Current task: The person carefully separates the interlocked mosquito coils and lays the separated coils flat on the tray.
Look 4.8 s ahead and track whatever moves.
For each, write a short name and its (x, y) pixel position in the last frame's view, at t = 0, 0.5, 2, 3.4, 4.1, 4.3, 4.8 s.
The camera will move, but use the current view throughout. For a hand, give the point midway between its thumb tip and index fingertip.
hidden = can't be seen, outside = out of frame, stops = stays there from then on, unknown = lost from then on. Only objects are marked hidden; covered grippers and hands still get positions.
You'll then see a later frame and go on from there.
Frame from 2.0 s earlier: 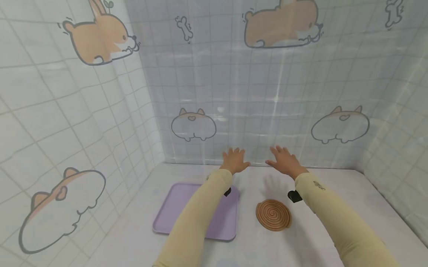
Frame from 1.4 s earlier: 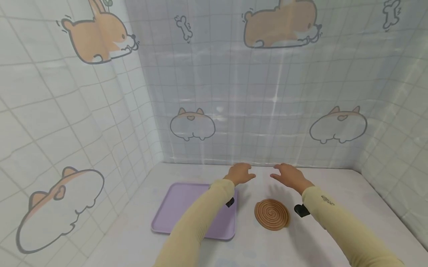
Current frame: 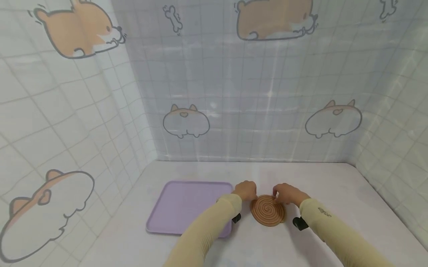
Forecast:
brown spiral mosquito coil: (267, 211) (268, 211) (266, 209) (259, 180) (257, 161) stops
brown spiral mosquito coil: (267, 211) (268, 211) (266, 209) (259, 180) (257, 161) stops
left hand: (251, 200) (253, 200) (255, 196) (250, 166) (238, 157) (235, 158) (232, 160)
right hand: (270, 202) (270, 201) (268, 198) (264, 178) (267, 162) stops

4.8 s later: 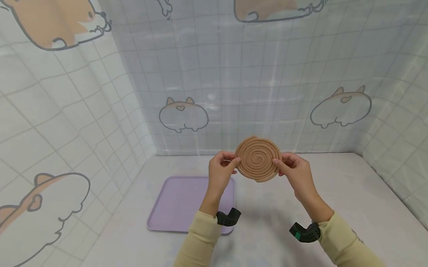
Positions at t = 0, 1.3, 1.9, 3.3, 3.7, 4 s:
left hand: (233, 159) (232, 159) (233, 158) (245, 160) stops

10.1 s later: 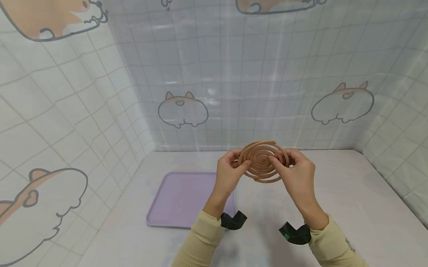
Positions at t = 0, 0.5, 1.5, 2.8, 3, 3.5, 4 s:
brown spiral mosquito coil: (261, 160) (261, 160) (257, 157) (255, 168) (252, 169) (251, 168) (246, 162)
brown spiral mosquito coil: (264, 161) (264, 161) (262, 160) (267, 173) (268, 174) (269, 173) (265, 165)
left hand: (244, 158) (243, 159) (238, 155) (252, 168) (247, 164) (238, 162) (226, 156)

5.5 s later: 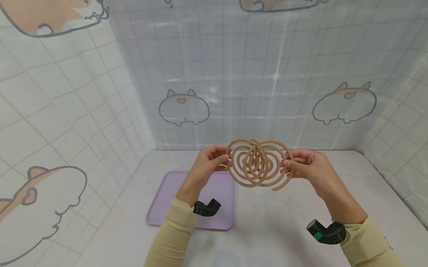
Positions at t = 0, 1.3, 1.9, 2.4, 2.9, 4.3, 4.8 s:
brown spiral mosquito coil: (246, 162) (243, 168) (246, 163) (249, 159) (252, 158) (236, 158) (231, 156)
left hand: (225, 155) (234, 161) (233, 151) (240, 159) (240, 159) (217, 156) (211, 155)
right hand: (278, 162) (267, 168) (265, 163) (264, 160) (263, 159) (272, 161) (276, 161)

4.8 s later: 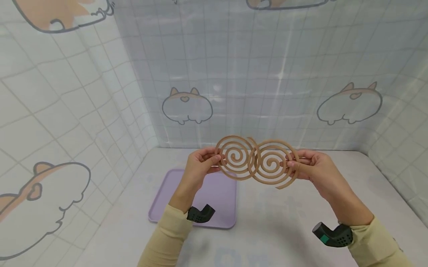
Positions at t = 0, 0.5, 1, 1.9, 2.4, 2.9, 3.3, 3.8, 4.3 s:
brown spiral mosquito coil: (236, 156) (222, 157) (185, 170) (175, 192) (175, 193) (175, 194) (173, 191) stops
brown spiral mosquito coil: (274, 163) (277, 163) (277, 167) (270, 168) (263, 170) (245, 175) (227, 186) (214, 198) (213, 198)
left hand: (215, 155) (200, 156) (169, 175) (161, 204) (161, 209) (159, 208) (171, 202) (188, 195) (194, 200)
right hand: (282, 162) (286, 161) (285, 165) (278, 167) (270, 168) (251, 173) (231, 183) (215, 192) (217, 189)

